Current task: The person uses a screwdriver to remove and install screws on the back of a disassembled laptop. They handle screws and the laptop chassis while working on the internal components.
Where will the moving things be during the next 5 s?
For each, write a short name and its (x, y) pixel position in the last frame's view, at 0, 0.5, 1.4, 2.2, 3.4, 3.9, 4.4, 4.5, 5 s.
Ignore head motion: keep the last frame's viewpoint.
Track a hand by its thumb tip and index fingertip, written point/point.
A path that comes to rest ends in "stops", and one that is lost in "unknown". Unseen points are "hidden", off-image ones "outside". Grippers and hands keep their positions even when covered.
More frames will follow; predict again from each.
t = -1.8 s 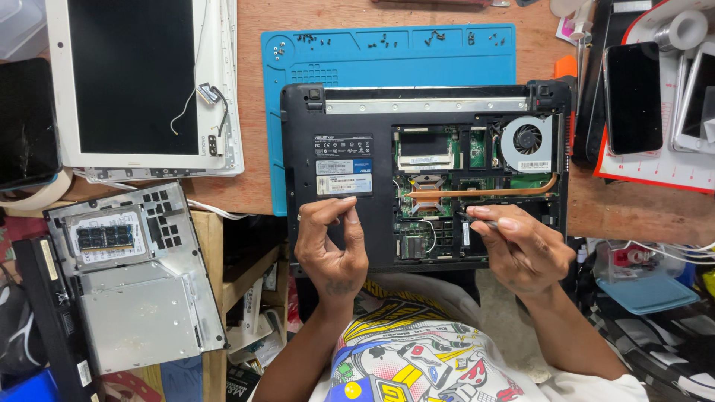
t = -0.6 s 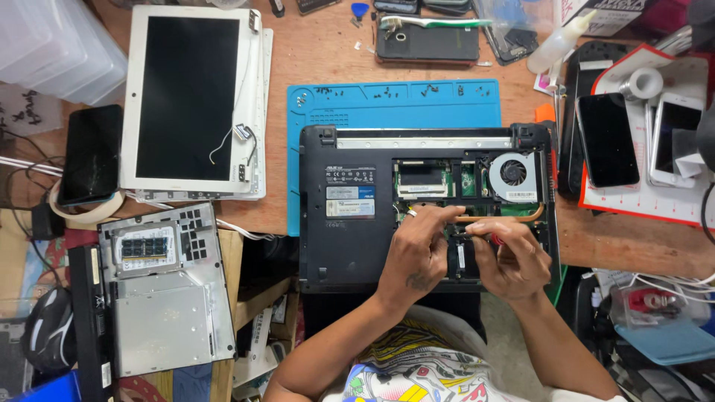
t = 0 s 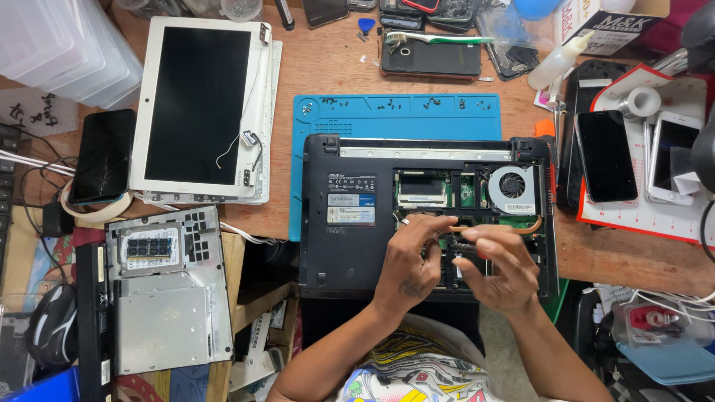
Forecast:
silver precision screwdriver with red cap: (476, 250) (475, 250) (475, 252) (485, 244) (476, 250) (480, 247) (492, 246) (497, 247) (512, 244)
left hand: (435, 241)/(451, 218) (436, 240)/(452, 218) (436, 240)/(453, 219) (435, 240)/(452, 218) (432, 236)/(448, 216) (430, 234)/(447, 214) (431, 232)/(448, 212) (435, 235)/(449, 214) (458, 246)/(457, 237)
right hand: (461, 259)/(482, 242) (463, 255)/(481, 241) (462, 254)/(483, 242) (476, 248)/(497, 232) (467, 252)/(490, 240) (471, 248)/(495, 235) (488, 250)/(520, 234) (495, 251)/(530, 235) (514, 248)/(559, 233)

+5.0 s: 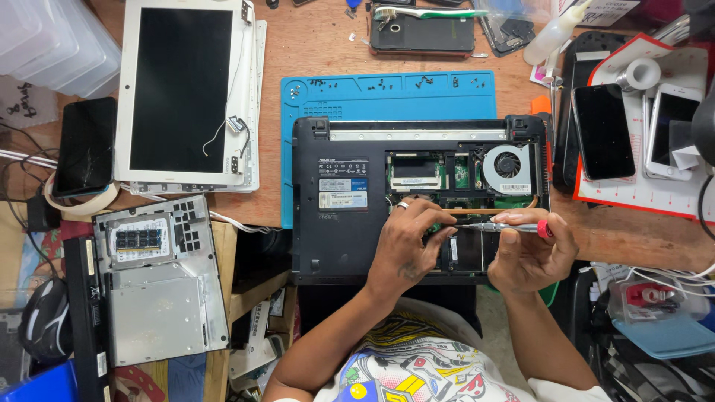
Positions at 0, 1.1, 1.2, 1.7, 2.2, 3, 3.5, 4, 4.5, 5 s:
silver precision screwdriver with red cap: (506, 227) (536, 240) (536, 240) (538, 235) (529, 233) (522, 240) (679, 235) (616, 225) (581, 224) (572, 212)
left hand: (452, 231)/(450, 221) (456, 88)/(452, 87) (454, 81)/(454, 82) (447, 80)/(459, 74) (472, 97)/(479, 93) (449, 191)/(460, 179) (402, 234)/(408, 222) (394, 237)/(399, 226) stops
right hand: (509, 231)/(554, 214) (517, 234)/(560, 218) (516, 233)/(558, 217) (515, 230)/(557, 213) (516, 226)/(554, 209) (519, 223)/(562, 203) (660, 219)/outside (591, 216)/(611, 201) (573, 213)/(575, 207) (585, 167)/(589, 165)

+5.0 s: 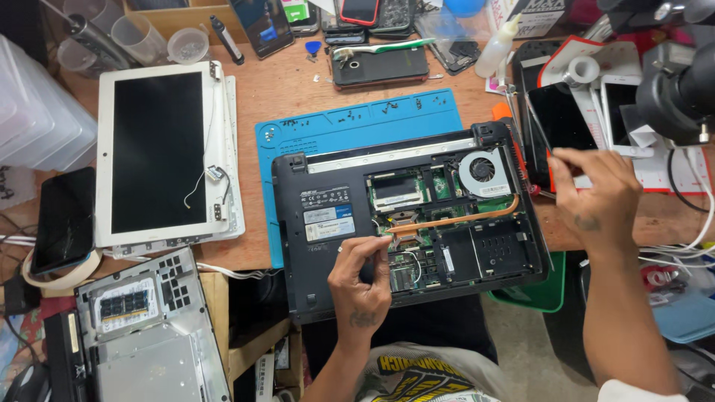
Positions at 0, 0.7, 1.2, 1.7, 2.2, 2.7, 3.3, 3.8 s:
orange and black handled screwdriver: (508, 125) (507, 115) (511, 103) (514, 90) (518, 76) (527, 67) (536, 70) (559, 95)
left hand: (386, 251)/(389, 239) (388, 250)/(391, 239) (389, 249)/(392, 239) (390, 251)/(393, 240) (390, 250)/(394, 240) (390, 249)/(392, 239) (391, 248)/(394, 236) (290, 267)/(290, 254)
right hand: (553, 163)/(556, 160) (497, 120)/(515, 109) (492, 120)/(511, 108) (497, 117)/(512, 108) (506, 82)/(521, 77) (540, 70)/(545, 60) (525, 82)/(534, 65) (555, 94)/(559, 80)

